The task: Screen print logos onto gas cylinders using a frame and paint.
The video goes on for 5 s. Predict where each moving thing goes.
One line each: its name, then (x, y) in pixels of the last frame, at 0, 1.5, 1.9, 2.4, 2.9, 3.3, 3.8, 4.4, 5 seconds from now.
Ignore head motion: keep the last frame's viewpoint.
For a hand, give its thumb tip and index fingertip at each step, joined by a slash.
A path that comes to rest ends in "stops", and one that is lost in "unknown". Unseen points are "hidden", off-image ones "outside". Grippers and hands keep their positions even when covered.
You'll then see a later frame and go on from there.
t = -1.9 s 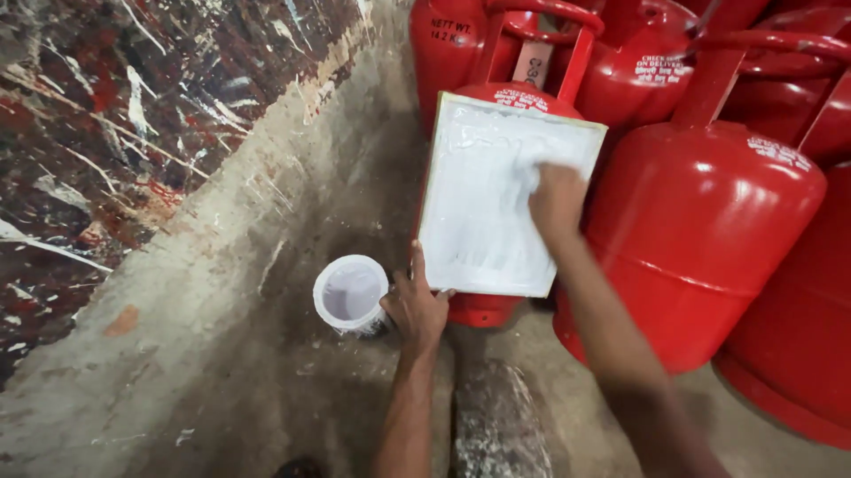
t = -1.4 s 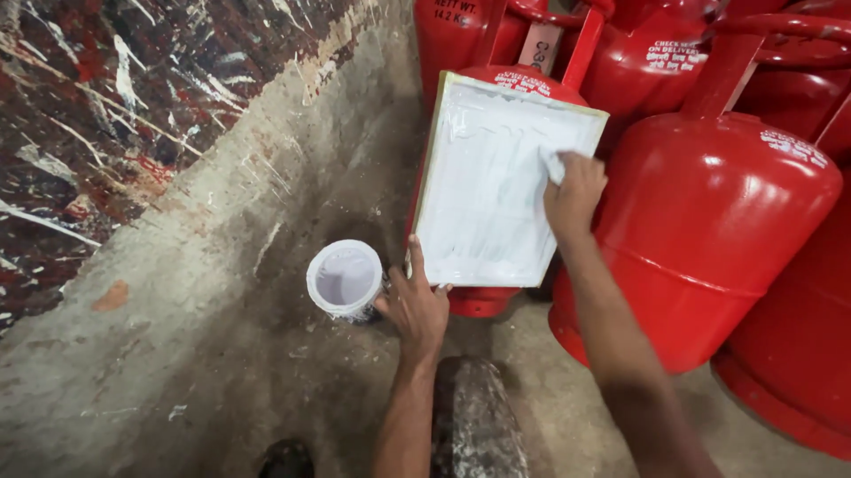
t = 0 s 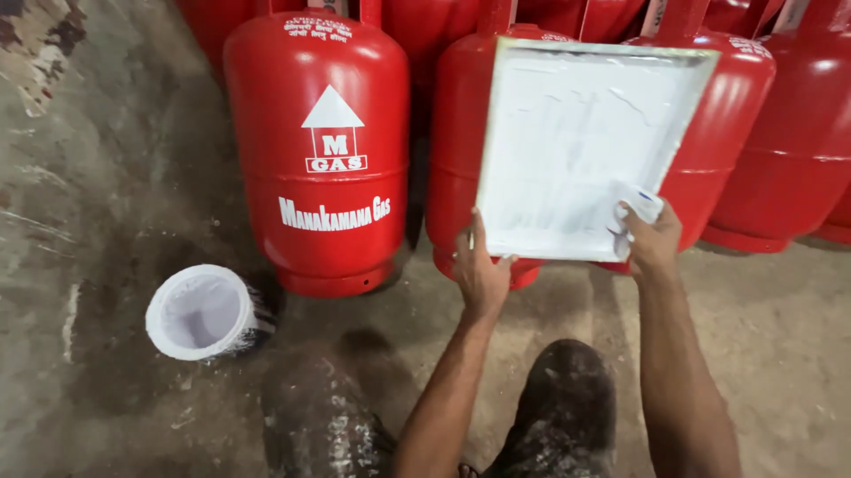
white paint-covered printing screen frame: (585, 150) (546, 159) (555, 156) (567, 145) (571, 145) (571, 146) (566, 151) (764, 127) (760, 128)
small white squeegee: (637, 207) (555, 97) (560, 176) (579, 174) (583, 198) (578, 204) (604, 190) (759, 189) (742, 85)
left hand: (514, 258)/(474, 209) (500, 255)/(458, 209) (514, 253)/(470, 209) (535, 252)/(495, 214) (542, 255)/(508, 220) (546, 261)/(514, 226) (557, 254)/(520, 220) (684, 228)/(643, 184) (684, 228)/(644, 186)
right hand: (628, 210)/(636, 196) (534, 138)/(527, 134) (552, 190)/(547, 182) (575, 184)/(567, 179) (577, 212)/(576, 194) (571, 212)/(575, 191) (603, 201)/(605, 185) (758, 197)/(763, 180) (719, 116)/(714, 107)

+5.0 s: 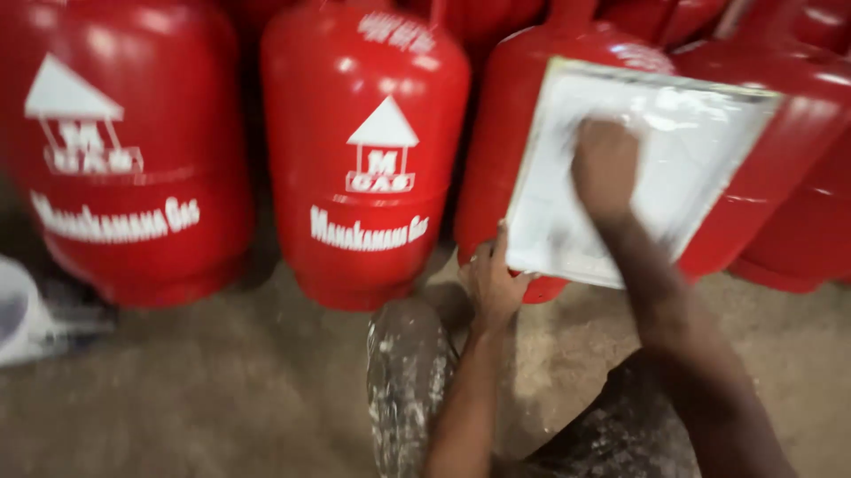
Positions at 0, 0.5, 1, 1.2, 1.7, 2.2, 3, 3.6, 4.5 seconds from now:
white paint-covered printing screen frame: (628, 175) (611, 176) (604, 161) (596, 161) (588, 161) (564, 161) (704, 177) (736, 178) (688, 171)
small white squeegee: (606, 122) (601, 177) (592, 207) (606, 188) (592, 205) (555, 242) (737, 243) (712, 112) (708, 146)
left hand: (538, 276)/(500, 221) (539, 271)/(499, 220) (544, 268)/(503, 222) (538, 272)/(503, 230) (538, 278)/(503, 241) (519, 283)/(481, 250) (614, 264)/(579, 216) (630, 268)/(600, 217) (622, 262)/(588, 216)
right hand: (580, 155)/(575, 143) (591, 190)/(587, 184) (589, 212)/(586, 202) (602, 205)/(594, 191) (590, 217)/(590, 196) (556, 253)/(559, 233) (718, 248)/(736, 231) (677, 151)/(674, 148) (682, 172)/(679, 163)

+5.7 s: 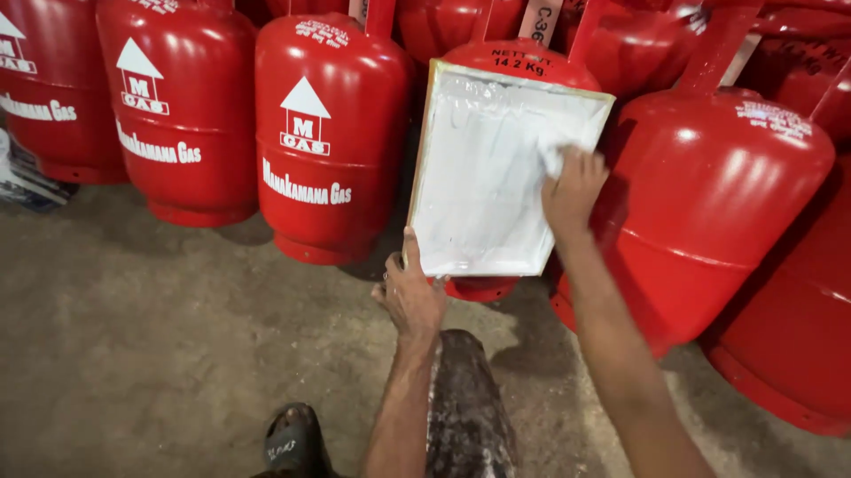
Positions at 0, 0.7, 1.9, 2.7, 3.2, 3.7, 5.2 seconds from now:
white paint-covered printing screen frame: (503, 173) (507, 192) (769, 273) (703, 245) (709, 243) (726, 238) (825, 295)
small white squeegee: (553, 158) (571, 259) (712, 208) (715, 235) (772, 219) (761, 248) (733, 335)
left hand: (444, 278)/(404, 230) (454, 299)/(405, 244) (627, 356)/(595, 281) (603, 343)/(563, 274) (629, 339)/(587, 278) (648, 344)/(608, 287) (658, 356)/(637, 288)
right hand: (550, 187)/(555, 160) (561, 268)/(572, 251) (673, 228)/(673, 226) (676, 256)/(675, 237) (739, 246)/(731, 227) (748, 261)/(752, 246) (716, 364)/(724, 332)

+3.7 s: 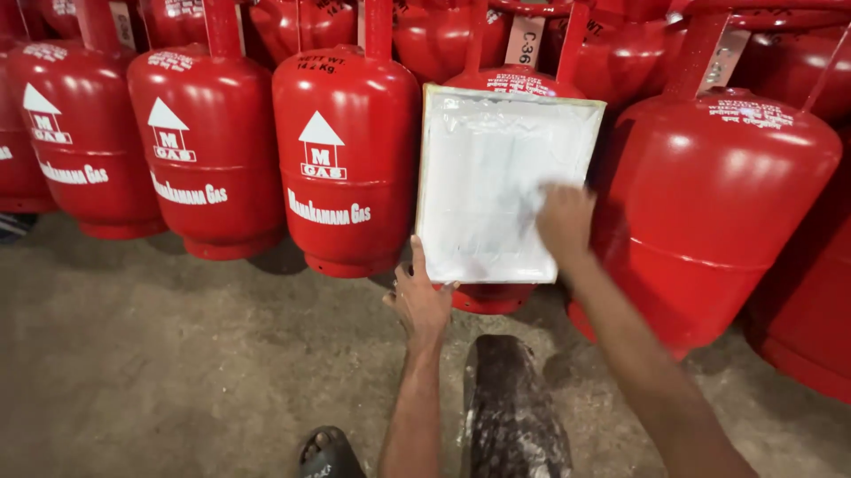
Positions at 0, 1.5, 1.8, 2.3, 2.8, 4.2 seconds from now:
white paint-covered printing screen frame: (503, 186) (594, 227) (562, 204) (514, 194) (510, 184) (486, 193)
small white squeegee: (548, 194) (527, 270) (464, 231) (464, 226) (505, 209) (514, 255)
left hand: (456, 284)/(411, 237) (490, 299)/(467, 242) (466, 282)/(449, 226) (445, 272)/(424, 220) (453, 278)/(416, 227) (442, 290)/(397, 247)
right hand: (541, 207)/(540, 193) (517, 296)/(520, 268) (454, 245)/(454, 236) (458, 233)/(456, 216) (491, 230)/(486, 213) (519, 262)/(518, 241)

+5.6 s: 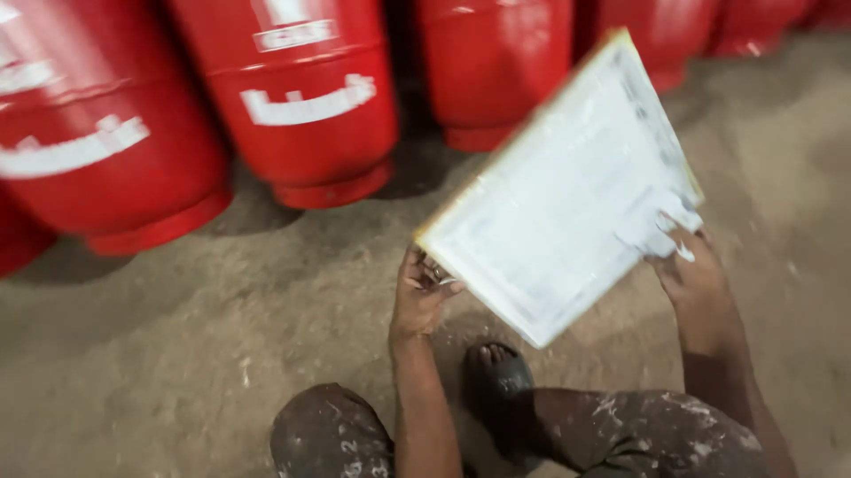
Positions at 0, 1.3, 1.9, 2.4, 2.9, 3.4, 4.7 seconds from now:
white paint-covered printing screen frame: (565, 197) (575, 202) (584, 213) (674, 191) (559, 246) (517, 274) (498, 272)
small white squeegee: (656, 222) (674, 237) (677, 252) (745, 253) (640, 244) (601, 257) (541, 268)
left hand: (460, 284)/(435, 237) (451, 282)/(480, 268) (464, 278)/(494, 264) (599, 373)/(605, 369) (445, 249)/(439, 248) (445, 307)/(441, 307) (443, 291)/(442, 308)
right hand: (667, 226)/(671, 211) (681, 233)/(684, 221) (683, 249)/(688, 237) (686, 254)/(695, 234) (646, 268)/(648, 239) (597, 270)/(597, 246) (545, 285)/(541, 263)

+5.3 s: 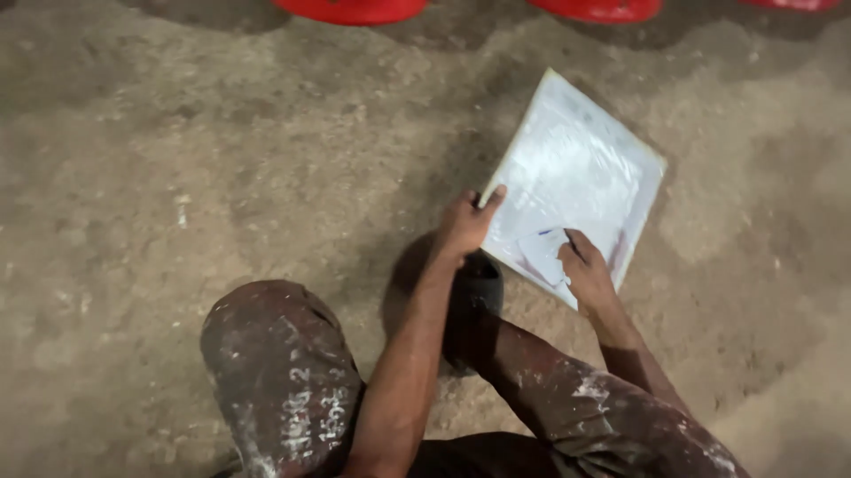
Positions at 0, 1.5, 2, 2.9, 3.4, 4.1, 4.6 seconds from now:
white paint-covered printing screen frame: (572, 189) (755, 214) (840, 63) outside outside outside outside
small white squeegee: (547, 254) (740, 271) (784, 146) outside outside outside outside
left hand: (504, 189)/(486, 206) (670, 244)/(622, 196) (706, 147)/(739, 53) outside outside outside outside
right hand: (563, 246)/(555, 234) (741, 294)/(740, 270) (793, 151)/(794, 129) outside outside outside outside

